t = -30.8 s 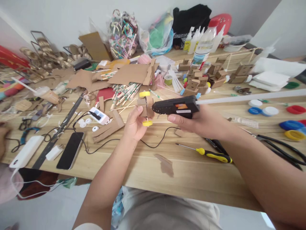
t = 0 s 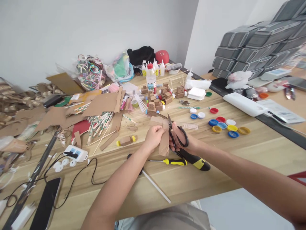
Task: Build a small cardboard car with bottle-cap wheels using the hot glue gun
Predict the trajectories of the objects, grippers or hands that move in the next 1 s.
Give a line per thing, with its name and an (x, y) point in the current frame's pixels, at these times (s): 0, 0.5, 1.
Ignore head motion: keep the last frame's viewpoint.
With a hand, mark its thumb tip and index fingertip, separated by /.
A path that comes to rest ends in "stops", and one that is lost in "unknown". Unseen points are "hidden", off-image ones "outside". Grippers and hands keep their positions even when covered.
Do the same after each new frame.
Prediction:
creased cardboard sheet: (163, 133) (160, 132) (162, 121)
black scissors: (175, 132) (189, 133) (177, 117)
left hand: (168, 128)/(161, 135) (167, 135)/(159, 139) (152, 128)/(157, 127)
right hand: (165, 119)/(170, 139) (180, 125)/(189, 140) (162, 124)/(174, 124)

